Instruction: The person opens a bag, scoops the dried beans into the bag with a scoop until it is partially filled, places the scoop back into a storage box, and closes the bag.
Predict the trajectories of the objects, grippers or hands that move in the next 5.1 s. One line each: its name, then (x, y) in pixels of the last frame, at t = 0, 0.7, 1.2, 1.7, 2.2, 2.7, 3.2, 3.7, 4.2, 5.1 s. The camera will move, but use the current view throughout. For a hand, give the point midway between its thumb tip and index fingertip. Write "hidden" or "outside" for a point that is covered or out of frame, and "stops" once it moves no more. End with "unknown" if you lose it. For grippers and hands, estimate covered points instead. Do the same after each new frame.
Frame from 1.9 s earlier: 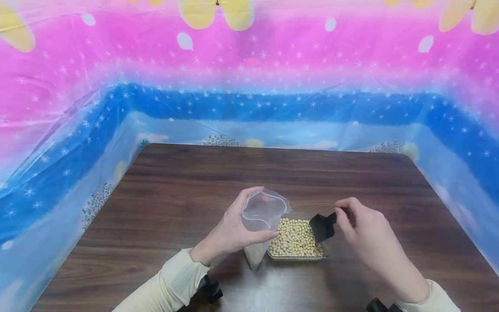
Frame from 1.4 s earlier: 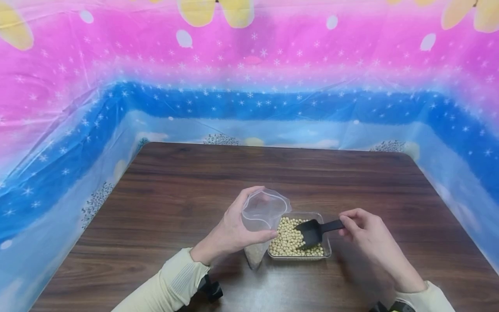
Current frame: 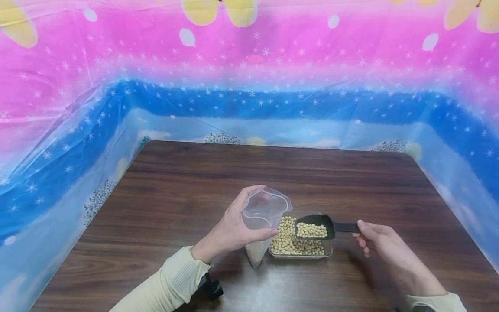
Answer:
black plastic scoop: (324, 227) (329, 196) (302, 193) (302, 194) (304, 194) (304, 195) (333, 205) (323, 229) (316, 232) (312, 233)
right hand: (344, 224) (356, 201) (336, 194) (335, 194) (338, 193) (340, 193) (357, 201) (334, 216) (337, 223) (332, 225)

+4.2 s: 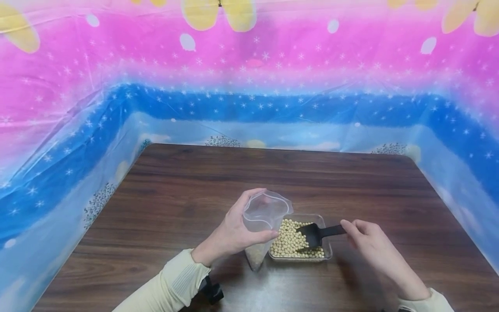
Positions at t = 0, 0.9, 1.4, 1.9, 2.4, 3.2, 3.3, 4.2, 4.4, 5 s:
black plastic scoop: (316, 235) (312, 236) (320, 229) (333, 211) (324, 194) (309, 193) (308, 192) (310, 192) (311, 192) (328, 225)
right hand: (337, 226) (332, 228) (341, 226) (355, 214) (354, 196) (342, 190) (342, 190) (345, 190) (350, 192) (342, 214)

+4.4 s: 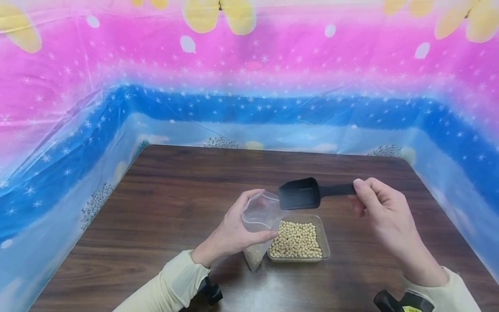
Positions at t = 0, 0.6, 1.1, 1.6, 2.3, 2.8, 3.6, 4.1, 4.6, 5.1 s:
black plastic scoop: (310, 192) (326, 224) (318, 233) (307, 237) (313, 232) (328, 208) (309, 187) (309, 188) (312, 186) (314, 185)
right hand: (348, 192) (339, 213) (332, 218) (326, 228) (332, 228) (350, 211) (343, 191) (345, 189) (350, 187) (353, 185)

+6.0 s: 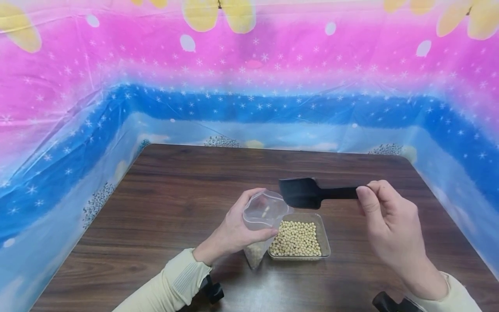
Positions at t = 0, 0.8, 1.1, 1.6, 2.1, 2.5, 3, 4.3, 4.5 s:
black plastic scoop: (311, 193) (321, 228) (314, 232) (303, 234) (313, 231) (330, 213) (325, 189) (311, 186) (311, 186)
right hand: (354, 192) (331, 215) (334, 221) (325, 231) (335, 229) (351, 217) (353, 196) (347, 186) (347, 186)

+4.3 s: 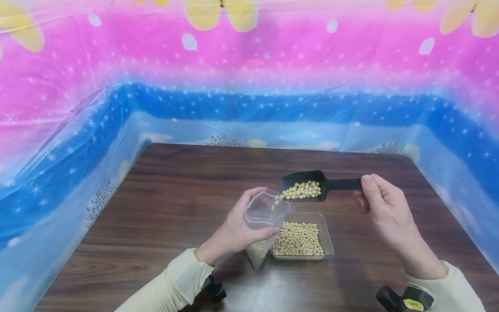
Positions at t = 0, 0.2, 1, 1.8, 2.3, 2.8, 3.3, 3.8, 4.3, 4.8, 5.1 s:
black plastic scoop: (313, 185) (314, 185) (312, 189) (328, 231) (317, 235) (305, 239) (315, 230) (332, 207) (326, 187) (308, 193) (306, 192)
right hand: (350, 186) (350, 185) (350, 188) (337, 218) (336, 224) (325, 232) (336, 228) (352, 213) (354, 197) (344, 196) (342, 194)

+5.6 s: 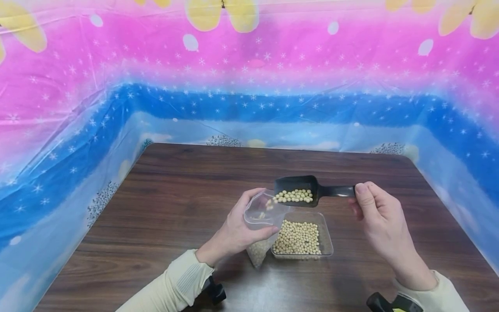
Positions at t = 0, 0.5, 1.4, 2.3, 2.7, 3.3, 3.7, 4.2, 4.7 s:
black plastic scoop: (307, 192) (304, 194) (322, 220) (302, 231) (305, 230) (327, 210) (322, 193) (303, 194) (306, 190)
right hand: (345, 193) (342, 196) (324, 204) (320, 217) (325, 218) (345, 204) (348, 188) (336, 184) (340, 179)

